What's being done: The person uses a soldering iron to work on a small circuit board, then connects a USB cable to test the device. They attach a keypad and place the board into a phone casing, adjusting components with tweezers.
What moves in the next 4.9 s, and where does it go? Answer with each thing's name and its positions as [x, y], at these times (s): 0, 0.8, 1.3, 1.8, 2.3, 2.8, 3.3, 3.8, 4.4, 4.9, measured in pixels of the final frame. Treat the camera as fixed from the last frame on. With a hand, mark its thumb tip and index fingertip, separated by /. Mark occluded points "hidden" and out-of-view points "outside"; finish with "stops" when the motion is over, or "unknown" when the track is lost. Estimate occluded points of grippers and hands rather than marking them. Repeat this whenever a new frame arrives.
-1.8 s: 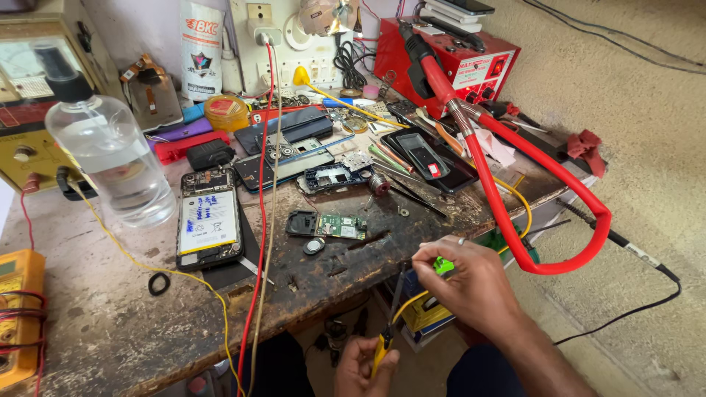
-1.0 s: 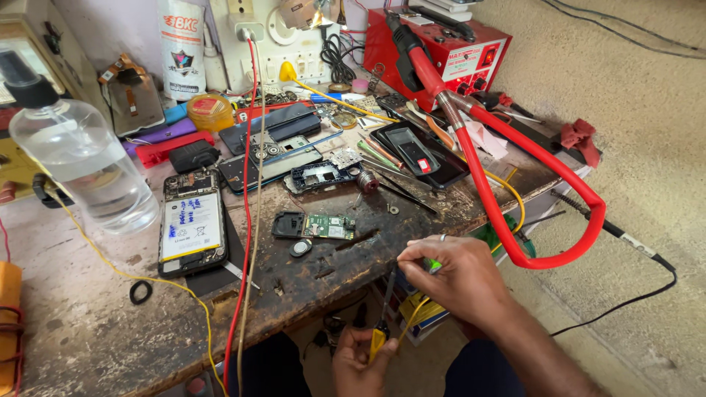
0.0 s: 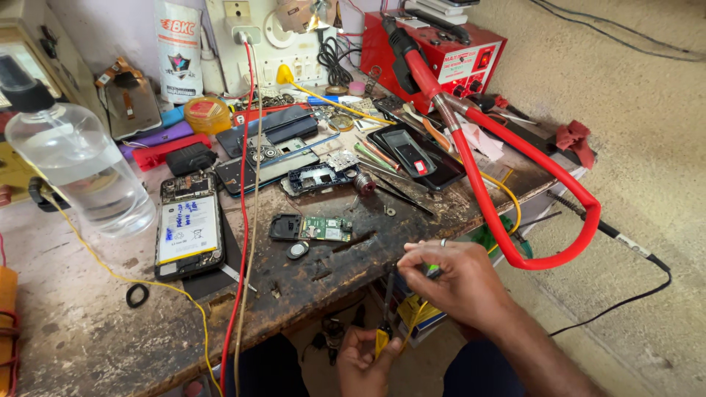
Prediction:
left hand: [395, 338]/[378, 337] [393, 339]/[380, 341] [391, 344]/[381, 343] [389, 346]/[383, 343] [390, 350]/[376, 347] [392, 350]/[374, 346] [394, 345]/[372, 346] [391, 348]/[369, 349] [391, 348]/[366, 352] [389, 346]/[372, 346]
right hand: [404, 274]/[404, 262] [408, 267]/[406, 258] [409, 266]/[407, 258] [408, 270]/[405, 260] [407, 274]/[403, 264] [408, 277]/[404, 265] [408, 279]/[408, 265] [406, 280]/[406, 266] [414, 264]/[417, 254] [406, 270]/[409, 259]

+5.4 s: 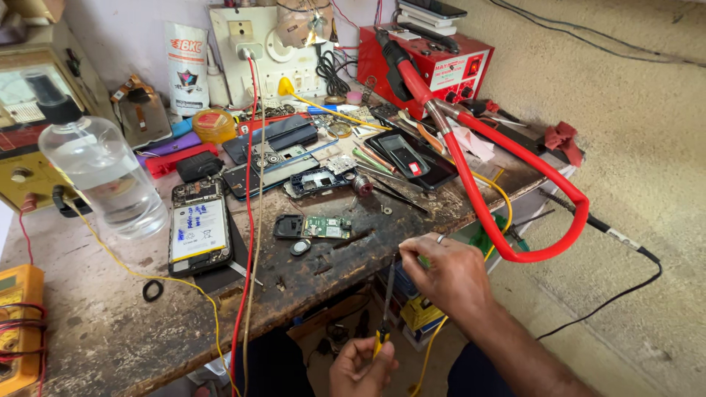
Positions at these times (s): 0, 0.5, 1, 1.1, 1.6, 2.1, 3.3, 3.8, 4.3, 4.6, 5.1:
yellow soldering iron: [382, 340] [382, 334] [384, 230] [372, 205] [437, 85] [382, 70] [384, 156] [384, 172] stops
small green circuit board with black end: [312, 227] [312, 227] [312, 227] [312, 227] [312, 227] [316, 207] [288, 182] [296, 186] [300, 190] stops
left hand: [385, 342]/[381, 346] [385, 335]/[392, 334] [373, 225]/[397, 230] [368, 199]/[389, 202] [332, 204]/[325, 180] [316, 210]/[307, 182] [264, 144]/[297, 146] [276, 146]/[306, 152] [283, 145]/[312, 159] [284, 146]/[313, 161] [290, 151]/[309, 163]
right hand: [405, 258]/[405, 249] [401, 216]/[383, 204] [395, 247]/[395, 224] [391, 241]/[394, 218] [445, 86]/[435, 83] [371, 77]/[379, 78] [384, 164]/[393, 151] [389, 172]/[395, 165] stops

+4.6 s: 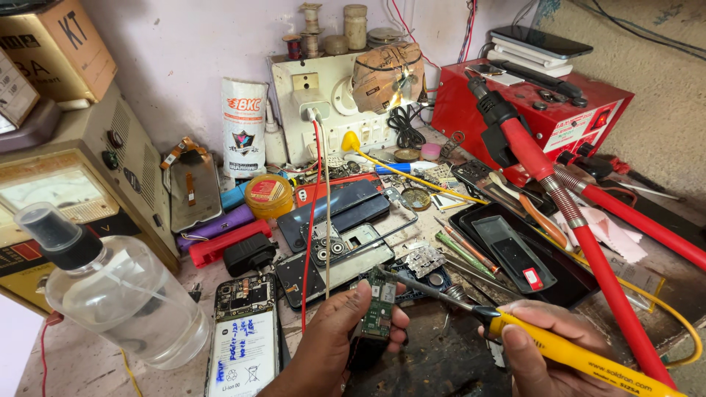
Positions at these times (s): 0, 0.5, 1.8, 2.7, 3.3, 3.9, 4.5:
yellow soldering iron: [507, 326] [512, 326] [574, 385] [567, 380] [565, 380] [566, 383] [579, 381]
right hand: [517, 328]/[527, 317] [522, 329]/[529, 319] [590, 379]/[602, 378] [582, 369]/[592, 371] [581, 369]/[589, 377] [579, 375]/[590, 377] [601, 364]/[600, 366]

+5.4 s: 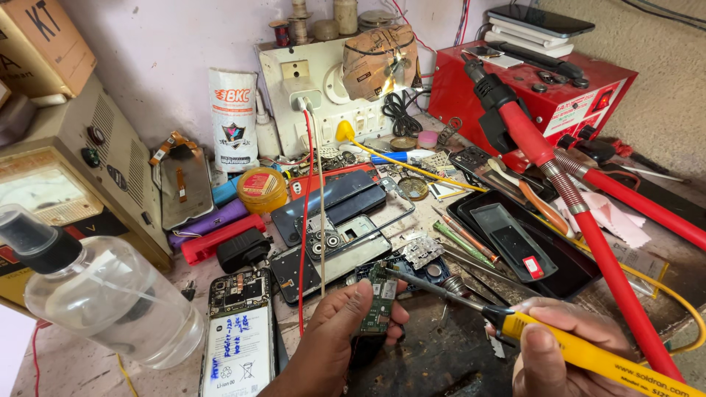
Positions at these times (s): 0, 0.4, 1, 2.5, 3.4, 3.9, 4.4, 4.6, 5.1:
yellow soldering iron: [521, 328] [515, 325] [515, 325] [519, 174] [535, 294] [499, 306] stops
left hand: [363, 279]/[399, 290] [366, 282]/[400, 289] [369, 284]/[401, 291] [365, 280]/[399, 285] [352, 275]/[392, 278] [352, 275]/[391, 281] stops
right hand: [540, 329]/[542, 322] [532, 324]/[537, 317] [533, 324]/[536, 319] [504, 178]/[508, 179] [554, 289]/[548, 281] [515, 307]/[521, 296] [518, 308]/[525, 298] [515, 308]/[523, 297] [517, 312]/[518, 300]

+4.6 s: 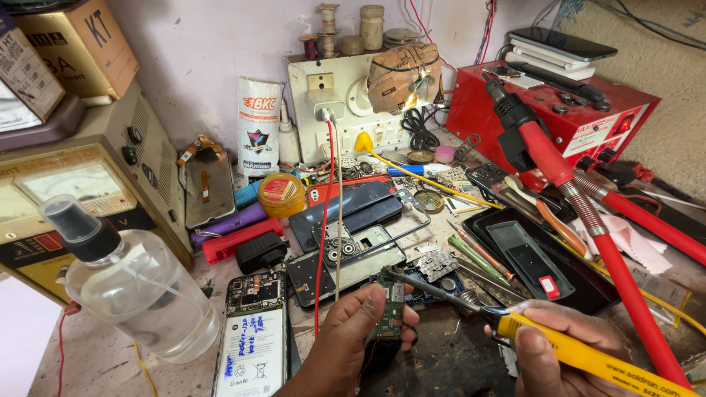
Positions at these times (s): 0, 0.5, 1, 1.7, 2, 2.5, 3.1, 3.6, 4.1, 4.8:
yellow soldering iron: [515, 328] [518, 327] [515, 331] [525, 324] [526, 327] [522, 330] [523, 332] [524, 332] [533, 328] [537, 326]
right hand: [533, 327]/[542, 316] [534, 331]/[535, 319] [532, 335]/[534, 323] [543, 327]/[544, 315] [547, 333]/[550, 318] [544, 336]/[549, 322] [548, 333]/[553, 325] [547, 333]/[548, 325] [558, 328]/[560, 321] [565, 322]/[557, 319]

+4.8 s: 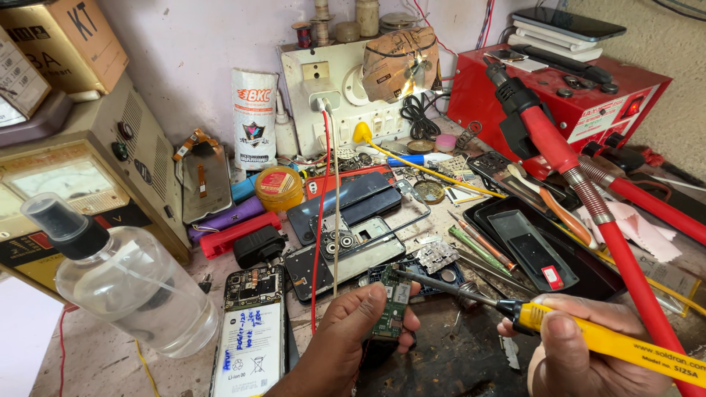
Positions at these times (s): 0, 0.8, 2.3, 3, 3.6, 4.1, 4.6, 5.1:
yellow soldering iron: [536, 318] [534, 318] [529, 320] [526, 324] [530, 171] [484, 164] [591, 272] [608, 387]
small green circuit board with black end: [389, 319] [390, 318] [389, 316] [387, 316] [384, 316] [424, 352] [412, 373] [398, 351]
left hand: [380, 283]/[414, 292] [378, 282]/[414, 293] [379, 283]/[404, 298] [375, 280]/[409, 292] [365, 273]/[407, 287] [419, 349]/[441, 349] [417, 372]/[418, 381] [404, 352]/[399, 355]
right hand: [565, 314]/[557, 311] [563, 314]/[557, 305] [552, 319]/[548, 310] [547, 328]/[556, 316] [518, 170]/[528, 170] [463, 173]/[481, 167] [615, 271]/[605, 272] [632, 379]/[633, 382]

